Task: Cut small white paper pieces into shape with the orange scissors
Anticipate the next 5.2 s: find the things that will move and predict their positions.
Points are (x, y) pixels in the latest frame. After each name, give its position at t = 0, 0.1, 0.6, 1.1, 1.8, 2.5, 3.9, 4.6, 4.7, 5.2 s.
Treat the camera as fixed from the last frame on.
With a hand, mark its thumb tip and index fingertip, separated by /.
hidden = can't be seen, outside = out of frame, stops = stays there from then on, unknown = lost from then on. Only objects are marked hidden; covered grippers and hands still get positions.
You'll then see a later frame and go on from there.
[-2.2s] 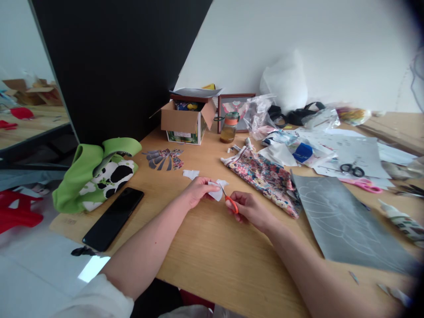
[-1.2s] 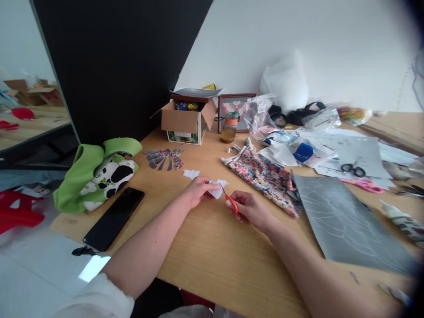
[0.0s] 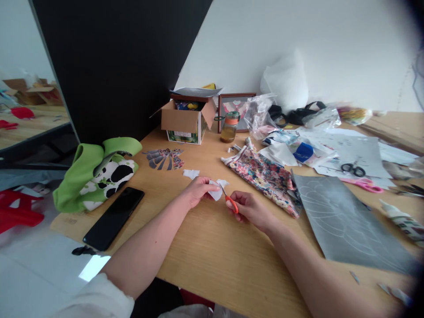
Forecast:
orange-handled scissors: (229, 201) (229, 201) (230, 200) (234, 196) (240, 189) (238, 190) (228, 199) stops
small white paper piece: (216, 193) (216, 193) (215, 191) (213, 186) (226, 195) (229, 196) (215, 181) stops
left hand: (223, 189)/(220, 189) (223, 189)/(220, 189) (221, 187)/(219, 186) (217, 183)/(214, 182) (227, 204)/(231, 185) (234, 202)/(232, 197) (222, 186)/(219, 184) (222, 186)/(218, 185) stops
right hand: (224, 202)/(232, 208) (224, 203)/(232, 208) (226, 201)/(231, 207) (231, 196)/(234, 202) (235, 189)/(239, 185) (233, 190)/(238, 187) (222, 199)/(227, 206) stops

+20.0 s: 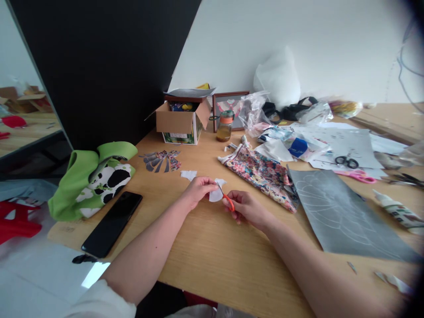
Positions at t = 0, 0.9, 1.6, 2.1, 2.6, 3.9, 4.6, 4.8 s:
orange-handled scissors: (227, 200) (226, 200) (227, 200) (227, 200) (231, 194) (229, 193) (232, 191) (232, 190)
small white paper piece: (215, 194) (215, 194) (215, 194) (216, 195) (215, 194) (223, 202) (223, 196) (222, 194)
left hand: (220, 188)/(218, 187) (220, 188)/(218, 188) (220, 187)/(217, 188) (221, 189)/(218, 188) (220, 188)/(216, 186) (221, 205)/(228, 190) (225, 196)/(224, 185) (226, 201)/(225, 188)
right hand: (221, 202)/(228, 207) (220, 202)/(229, 207) (221, 202)/(228, 207) (222, 202)/(228, 207) (226, 193)/(232, 200) (225, 196)/(231, 186) (228, 192)/(235, 179) (229, 191)/(236, 178)

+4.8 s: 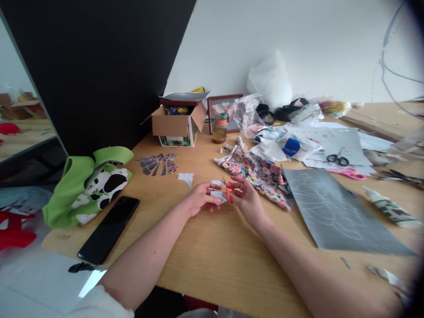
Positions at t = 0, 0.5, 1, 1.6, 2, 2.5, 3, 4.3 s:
orange-handled scissors: (228, 191) (227, 192) (225, 193) (222, 198) (220, 200) stops
small white paper piece: (219, 195) (217, 193) (207, 182) stops
left hand: (222, 202)/(221, 189) (221, 199)/(221, 192) (211, 186)/(211, 183) (212, 187)/(209, 182) (213, 186)/(209, 182) (215, 191)/(211, 185) stops
right hand: (225, 192)/(232, 179) (224, 193)/(229, 181) (220, 194)/(224, 190) (216, 200)/(218, 198) (216, 199)/(220, 208) (216, 202)/(221, 212) (215, 204)/(223, 212) (215, 205)/(224, 211)

